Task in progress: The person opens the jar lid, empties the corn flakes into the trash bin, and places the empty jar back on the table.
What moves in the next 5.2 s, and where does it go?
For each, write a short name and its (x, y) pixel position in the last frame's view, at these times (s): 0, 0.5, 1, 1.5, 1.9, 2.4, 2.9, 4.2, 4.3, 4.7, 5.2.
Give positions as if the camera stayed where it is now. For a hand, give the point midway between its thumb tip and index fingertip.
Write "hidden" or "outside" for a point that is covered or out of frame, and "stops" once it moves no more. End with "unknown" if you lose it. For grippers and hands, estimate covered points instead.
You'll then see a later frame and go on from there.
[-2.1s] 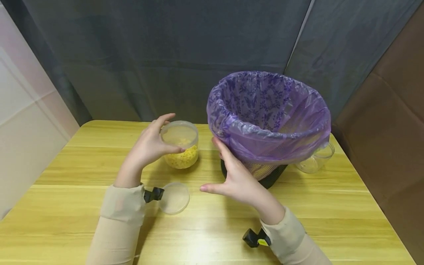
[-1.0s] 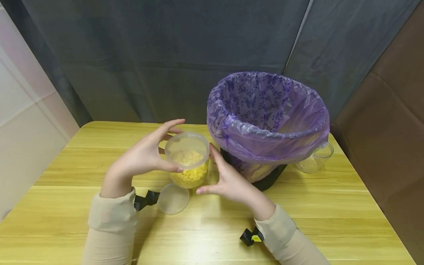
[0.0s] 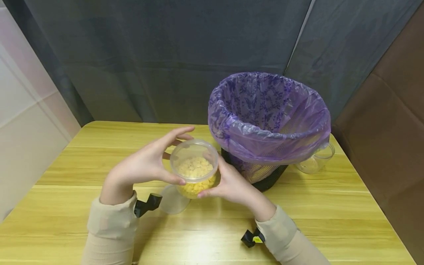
clear plastic jar of corn flakes: (195, 173) (198, 176) (205, 184) (209, 194) (211, 199) (212, 201) (212, 204) stops
translucent round plastic lid: (194, 160) (196, 164) (203, 174) (207, 184) (210, 190) (212, 194) (211, 197) stops
left hand: (180, 155) (183, 161) (192, 171) (199, 184) (202, 189) (205, 195) (204, 198) (207, 207) stops
right hand: (192, 171) (195, 174) (201, 182) (205, 191) (206, 196) (208, 199) stops

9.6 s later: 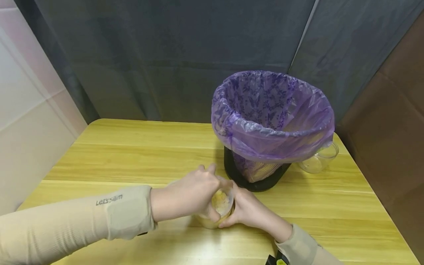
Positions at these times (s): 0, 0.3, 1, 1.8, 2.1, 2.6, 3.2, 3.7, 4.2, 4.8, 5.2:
left hand: (216, 200) (218, 198) (214, 191) (205, 203) (207, 204) (208, 203) (211, 200) (213, 193) (205, 207) (206, 207) (209, 205)

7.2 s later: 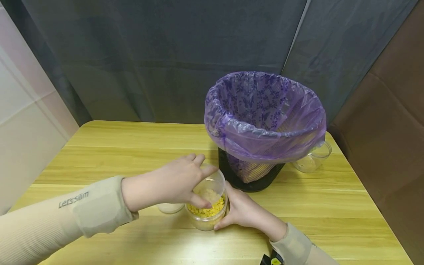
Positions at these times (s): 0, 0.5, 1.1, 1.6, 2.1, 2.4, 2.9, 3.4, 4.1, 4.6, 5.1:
translucent round plastic lid: (205, 187) (199, 176) (188, 166) (181, 158) (173, 159) (168, 159) (163, 161) (162, 164) (162, 168) stops
left hand: (205, 186) (198, 176) (188, 165) (180, 158) (170, 159) (165, 159) (160, 161) (159, 164) (159, 168) stops

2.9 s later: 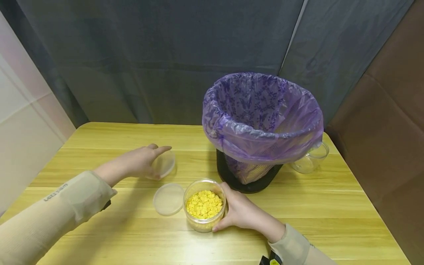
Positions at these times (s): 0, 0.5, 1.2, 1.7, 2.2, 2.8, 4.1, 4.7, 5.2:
clear plastic jar of corn flakes: (204, 206) (204, 206) (205, 206) (204, 206) (205, 205) (205, 206) (219, 194) (230, 191) (235, 189)
translucent round plastic lid: (161, 163) (160, 166) (160, 170) (160, 171) (160, 172) (161, 174) (161, 174) (161, 174) hidden
left hand: (157, 162) (157, 166) (157, 170) (157, 170) (157, 171) (159, 169) (195, 127) (214, 121) (219, 122)
right hand: (205, 207) (205, 208) (205, 207) (203, 205) (202, 205) (204, 204) (218, 193) (228, 192) (233, 191)

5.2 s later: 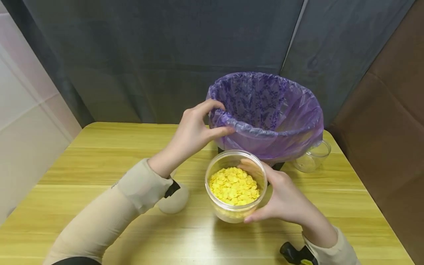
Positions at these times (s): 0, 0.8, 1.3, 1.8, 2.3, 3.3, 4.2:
clear plastic jar of corn flakes: (235, 186) (257, 176) (284, 164) (333, 137) (349, 110) (357, 70) (337, 64)
right hand: (234, 188) (252, 181) (277, 173) (327, 151) (340, 123) (352, 75) (335, 73)

